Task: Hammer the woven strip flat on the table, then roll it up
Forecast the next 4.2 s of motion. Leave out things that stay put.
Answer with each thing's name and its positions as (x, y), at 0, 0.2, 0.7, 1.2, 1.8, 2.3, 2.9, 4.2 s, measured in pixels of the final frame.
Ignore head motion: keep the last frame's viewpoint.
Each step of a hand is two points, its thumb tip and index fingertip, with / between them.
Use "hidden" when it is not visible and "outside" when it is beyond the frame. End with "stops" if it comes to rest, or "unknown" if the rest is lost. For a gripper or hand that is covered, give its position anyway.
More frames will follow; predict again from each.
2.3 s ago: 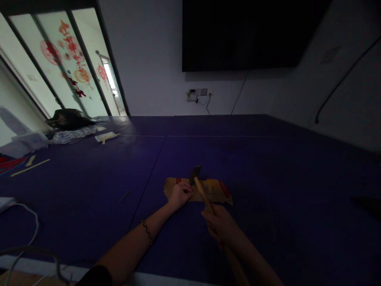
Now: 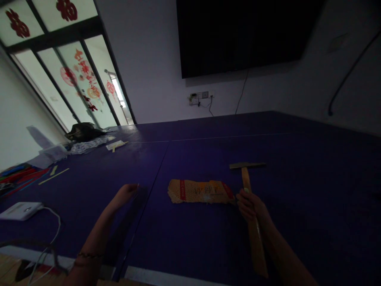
wooden-handled hammer: (251, 208) (248, 210) (247, 210) (246, 210) (246, 210) (246, 211) (246, 211) (206, 210)
small metal nail: (138, 186) (169, 183) (192, 190) stops
left hand: (141, 190)/(142, 193) (169, 186)/(170, 188) (192, 191)/(193, 192) (194, 193)/(194, 195) (192, 192)/(193, 194) (191, 192)/(192, 194) (191, 193)/(191, 195) (193, 196)/(191, 197)
right hand: (240, 192)/(248, 204) (238, 193)/(246, 205) (237, 194)/(243, 204) (237, 195)/(242, 204) (236, 195)/(243, 204) (235, 194)/(243, 205) (237, 195)/(242, 205) (196, 215)/(203, 218)

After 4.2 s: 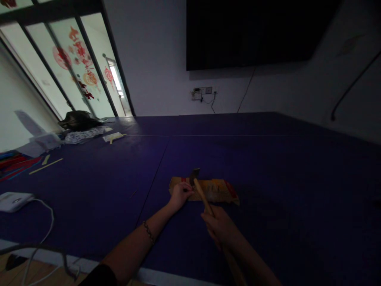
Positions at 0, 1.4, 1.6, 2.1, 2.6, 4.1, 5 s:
wooden-handled hammer: (209, 210) (246, 204) (251, 210) (245, 214) (244, 213) (241, 213) (221, 210)
left hand: (193, 193)/(192, 195) (161, 186)/(164, 184) (135, 192)/(137, 191) (175, 184)/(178, 185) (187, 190)/(187, 191) stops
right hand: (199, 214)/(206, 218) (235, 198)/(240, 205) (241, 198)/(246, 208) (235, 201)/(239, 211) (235, 202)/(240, 211) (231, 203)/(236, 212) (210, 209)/(215, 213)

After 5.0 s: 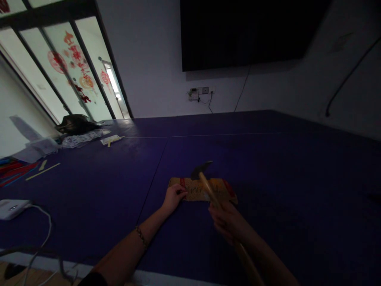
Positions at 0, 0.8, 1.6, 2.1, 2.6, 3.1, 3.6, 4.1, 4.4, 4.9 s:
wooden-handled hammer: (219, 211) (201, 211) (254, 205) (254, 207) (249, 208) (247, 210) stops
left hand: (187, 193)/(187, 195) (188, 193)/(188, 196) (221, 203)/(222, 202) (224, 192)/(225, 191) unknown
right hand: (208, 209)/(213, 214) (192, 215)/(196, 216) (245, 188)/(252, 200) (245, 190)/(250, 201) (240, 192)/(247, 203) (237, 193)/(244, 205) stops

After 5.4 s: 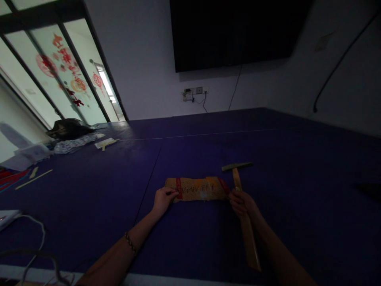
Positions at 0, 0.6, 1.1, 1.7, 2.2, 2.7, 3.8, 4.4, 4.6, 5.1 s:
wooden-handled hammer: (242, 207) (242, 207) (242, 208) (203, 207) (184, 211) (183, 209) (275, 199) (282, 199) (283, 199) (278, 194)
left hand: (178, 193)/(178, 195) (176, 191)/(176, 193) (178, 191)/(177, 193) (178, 192)/(178, 195) (179, 193)/(178, 195) (178, 193)/(179, 194) (180, 196)/(170, 175) (166, 183)/(160, 175) (161, 181)/(161, 176) (160, 181)/(162, 177)
right hand: (232, 190)/(240, 201) (231, 191)/(240, 202) (231, 191)/(240, 201) (197, 209)/(203, 212) (182, 215)/(183, 215) (180, 214)/(181, 214) (263, 187)/(268, 196) (266, 185)/(271, 190) (267, 185)/(272, 191) (246, 177)/(251, 178)

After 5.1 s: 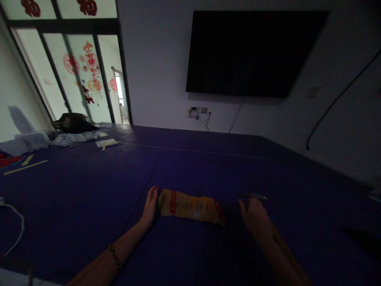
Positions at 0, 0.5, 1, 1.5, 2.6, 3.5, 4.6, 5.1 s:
left hand: (155, 191)/(157, 187) (163, 197)/(160, 187) (160, 194)/(160, 188) (177, 211)/(169, 184) (181, 209)/(176, 189) (179, 208)/(175, 190) (156, 187)/(163, 189) (157, 188)/(163, 190)
right hand: (240, 202)/(245, 203) (218, 206)/(215, 202) (217, 207)/(214, 200) (214, 207)/(213, 199) (213, 207)/(212, 198) (214, 208)/(214, 199) (216, 206)/(215, 199) (217, 206)/(215, 199)

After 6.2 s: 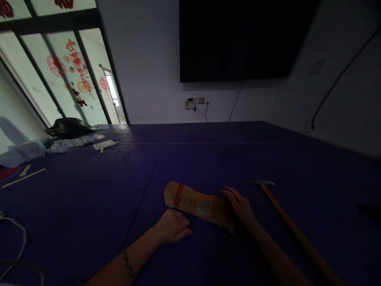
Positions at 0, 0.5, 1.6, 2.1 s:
brown cardboard strip with red bands: (199, 205) (200, 217) (243, 229) (258, 228)
left hand: (191, 232)/(187, 232) (185, 215)/(185, 217) (239, 242)/(229, 220) (258, 239)/(246, 217)
right hand: (228, 193)/(223, 190) (215, 204)/(212, 204) unknown

